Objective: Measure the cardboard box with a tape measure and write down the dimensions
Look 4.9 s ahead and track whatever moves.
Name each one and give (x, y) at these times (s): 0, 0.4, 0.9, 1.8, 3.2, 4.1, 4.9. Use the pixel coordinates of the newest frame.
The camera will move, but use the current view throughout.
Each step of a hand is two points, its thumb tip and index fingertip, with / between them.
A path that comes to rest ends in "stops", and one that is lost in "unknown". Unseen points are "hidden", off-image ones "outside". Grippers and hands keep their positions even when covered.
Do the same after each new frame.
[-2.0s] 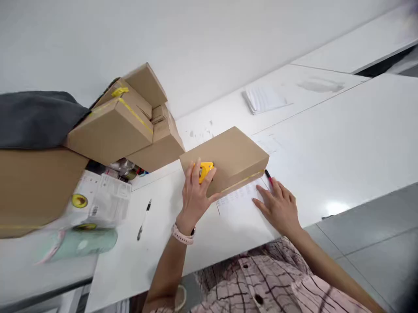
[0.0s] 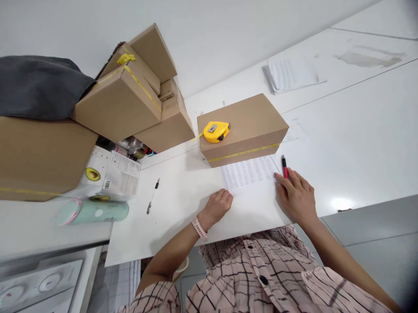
red and black pen: (285, 169) (302, 177) (276, 210) (269, 215) (262, 213) stops
left hand: (228, 196)/(228, 201) (245, 217)/(247, 214) (258, 235)/(251, 217) (257, 237)/(249, 215) (258, 238)/(249, 215) stops
right hand: (279, 184)/(276, 175) (306, 184)/(299, 179) (269, 216)/(262, 212) (243, 206)/(252, 211) (243, 208)/(253, 214) stops

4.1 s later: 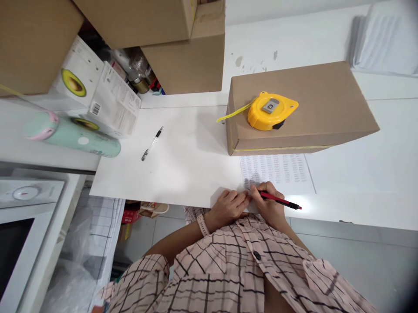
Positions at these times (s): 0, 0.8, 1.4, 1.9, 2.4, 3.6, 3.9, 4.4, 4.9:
yellow tape measure: (271, 111) (271, 111) (271, 111) (271, 111) (271, 111) (272, 107) (273, 115) (279, 118) (200, 100)
red and black pen: (277, 199) (278, 199) (279, 199) (279, 200) (283, 200) (349, 186) stops
left hand: (252, 218)/(250, 195) (253, 219)/(250, 195) (253, 218)/(250, 195) (253, 218)/(250, 195) (254, 218)/(250, 195) (286, 118)/(281, 75) (280, 134)/(291, 93) (297, 138)/(289, 97) (206, 84)/(193, 87)
right hand: (251, 186)/(258, 195) (252, 186)/(260, 196) (252, 186)/(260, 196) (253, 186)/(261, 195) (256, 185)/(263, 195) (358, 180)/(359, 169) (344, 142)/(331, 126) (326, 111)/(306, 99) outside/(414, 57)

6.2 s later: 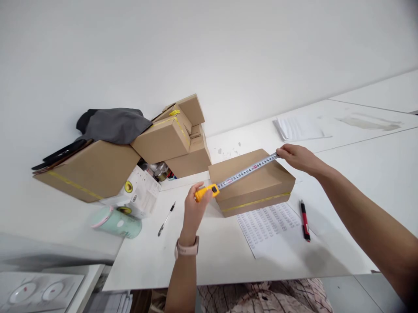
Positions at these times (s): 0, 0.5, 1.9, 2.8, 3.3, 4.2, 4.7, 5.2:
brown cardboard box with yellow tape: (251, 183) (251, 183) (250, 179) (246, 169) (246, 170) (246, 173) (247, 180) (252, 184)
yellow tape measure: (206, 193) (278, 214) (218, 213) (258, 226) (257, 210) (258, 210) (269, 267) (271, 274)
left hand: (210, 189)/(204, 184) (283, 209)/(277, 203) (226, 214)/(217, 200) (269, 230)/(260, 217) (267, 214)/(255, 195) (269, 214)/(257, 197) (283, 296)/(268, 246) (285, 302)/(272, 252)
right hand: (276, 151)/(279, 158) (236, 150)/(240, 155) (281, 162)/(274, 156) (258, 150)/(241, 144) (259, 151)/(242, 148) (259, 152)/(243, 149) (250, 175)/(251, 159) (271, 201)/(268, 186)

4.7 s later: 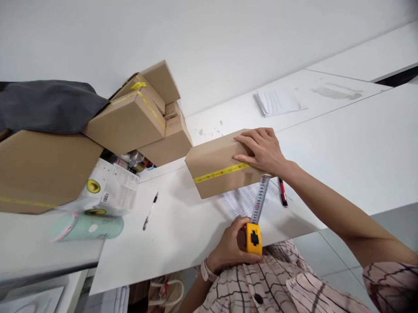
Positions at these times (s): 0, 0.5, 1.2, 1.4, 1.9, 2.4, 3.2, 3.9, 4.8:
brown cardboard box with yellow tape: (230, 163) (235, 166) (236, 162) (237, 152) (248, 153) stops
yellow tape measure: (253, 239) (255, 244) (264, 233) (263, 233) (261, 233) (233, 247) (226, 195) (229, 156) (229, 156)
red and black pen: (282, 190) (282, 190) (282, 190) (282, 190) (282, 190) (282, 190) (282, 190) hidden (252, 218)
left hand: (266, 265)/(252, 222) (268, 269)/(256, 227) (276, 255)/(265, 216) (276, 256)/(264, 216) (275, 257)/(264, 217) (242, 268)/(239, 229) (237, 208)/(225, 177) (216, 207)/(208, 197) (255, 253)/(246, 229)
right hand: (233, 157)/(233, 139) (254, 180)/(251, 166) (249, 178)/(249, 163) (254, 161)/(252, 151) (285, 163)/(284, 165) (300, 199)/(292, 188) (276, 190)/(284, 187) unknown

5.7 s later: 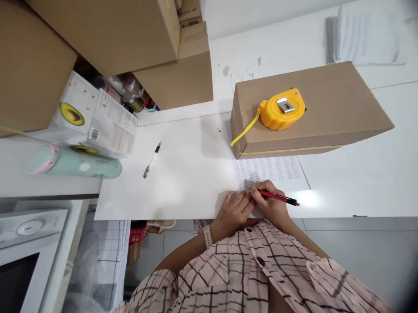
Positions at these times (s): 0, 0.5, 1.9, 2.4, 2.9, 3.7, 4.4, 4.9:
red and black pen: (276, 197) (277, 197) (278, 196) (279, 197) (280, 196) (279, 196) (279, 197) (289, 197)
right hand: (251, 186)/(258, 195) (251, 186)/(258, 196) (253, 186)/(261, 195) (254, 186)/(261, 195) (255, 186)/(262, 195) (254, 186)/(261, 194) (254, 186)/(262, 195) (264, 185)/(268, 190)

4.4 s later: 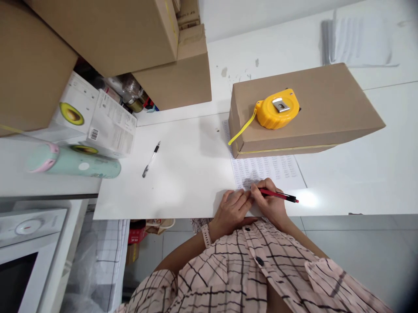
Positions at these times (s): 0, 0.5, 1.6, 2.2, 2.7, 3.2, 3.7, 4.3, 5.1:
yellow tape measure: (278, 109) (278, 109) (281, 111) (288, 121) (209, 114) (213, 110) (212, 104) (224, 145) (301, 174)
red and black pen: (276, 195) (286, 195) (386, 219) stops
left hand: (259, 220)/(252, 197) (260, 220)/(252, 199) (309, 119)/(294, 79) (335, 107)/(294, 84) (215, 96)/(208, 98) (218, 91)/(214, 92) (219, 85)/(213, 88) (250, 146)/(241, 126) (375, 183)/(336, 169)
right hand: (252, 185)/(260, 194) (261, 183)/(266, 189) (336, 176)/(332, 167) outside/(379, 94) (370, 70)/(368, 82) (354, 83)/(342, 97) (355, 84)/(341, 105) (400, 56)/(371, 80) (288, 66)/(294, 78)

